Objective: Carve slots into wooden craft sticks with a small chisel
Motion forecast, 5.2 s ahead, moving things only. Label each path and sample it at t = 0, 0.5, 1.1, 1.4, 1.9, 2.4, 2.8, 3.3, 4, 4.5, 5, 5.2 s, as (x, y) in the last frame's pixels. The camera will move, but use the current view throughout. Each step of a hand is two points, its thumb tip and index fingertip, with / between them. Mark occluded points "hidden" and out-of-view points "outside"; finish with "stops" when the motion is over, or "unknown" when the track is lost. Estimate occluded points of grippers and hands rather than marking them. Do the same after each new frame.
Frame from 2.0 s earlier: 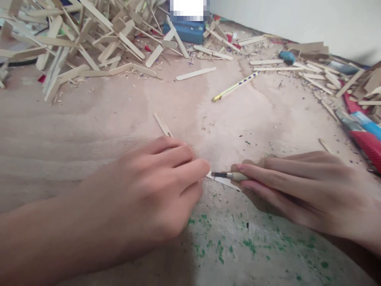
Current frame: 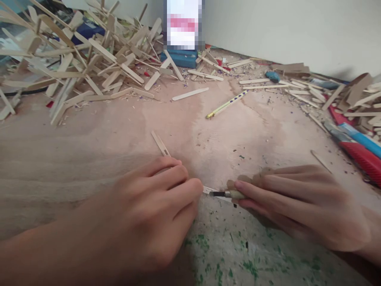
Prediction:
left hand: (191, 202)/(188, 212) (195, 201)/(194, 205) (194, 199)/(194, 201) (194, 199)/(193, 202) (195, 201)/(193, 204) (194, 199)/(193, 203) (195, 197)/(194, 203) (195, 197)/(193, 203) (196, 199)/(192, 205) (194, 199)/(192, 209) (194, 199)/(194, 207) (194, 199)/(197, 204)

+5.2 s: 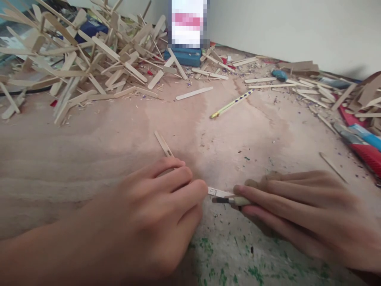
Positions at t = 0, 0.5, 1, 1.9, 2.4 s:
small wooden-handled chisel: (241, 202) (246, 201) (244, 196) (247, 190) (318, 173)
left hand: (198, 203)/(200, 207) (199, 205)/(196, 208) (199, 202)/(197, 206) (198, 203)/(189, 218) (195, 189)/(200, 196)
right hand: (252, 204)/(236, 192) (253, 203)/(240, 193) (252, 203)/(242, 191) (260, 192)/(243, 184) (314, 146)/(309, 168)

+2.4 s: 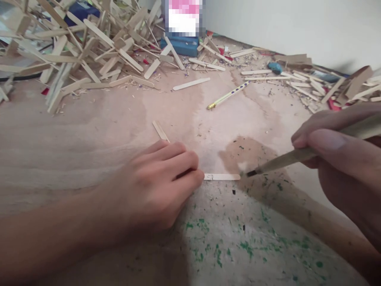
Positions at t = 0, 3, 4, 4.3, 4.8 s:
small wooden-handled chisel: (304, 154) (246, 173) (249, 180) (261, 174) (257, 152)
left hand: (193, 174)/(197, 182) (192, 175)/(192, 188) (194, 173)/(191, 189) (195, 173)/(185, 192) (194, 173)/(189, 190)
right hand: (302, 129)/(296, 151) (242, 182)/(299, 200) unknown

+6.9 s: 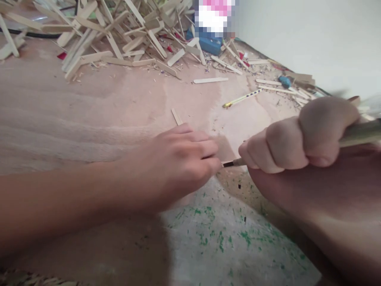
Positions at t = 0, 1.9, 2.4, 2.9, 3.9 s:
small wooden-handled chisel: hidden (295, 161) (284, 159) (283, 158) (285, 161)

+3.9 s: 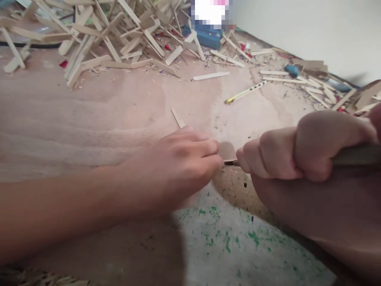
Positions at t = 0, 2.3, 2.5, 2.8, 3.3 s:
small wooden-handled chisel: (295, 159) hidden hidden (297, 139) (321, 127)
pencil-marked wooden craft stick: (226, 161) (228, 164) (228, 162) (229, 165) (224, 152)
left hand: (211, 163)/(207, 176) (213, 163)/(200, 180) (211, 162)/(200, 180) (212, 163)/(206, 174) (214, 156)/(208, 165)

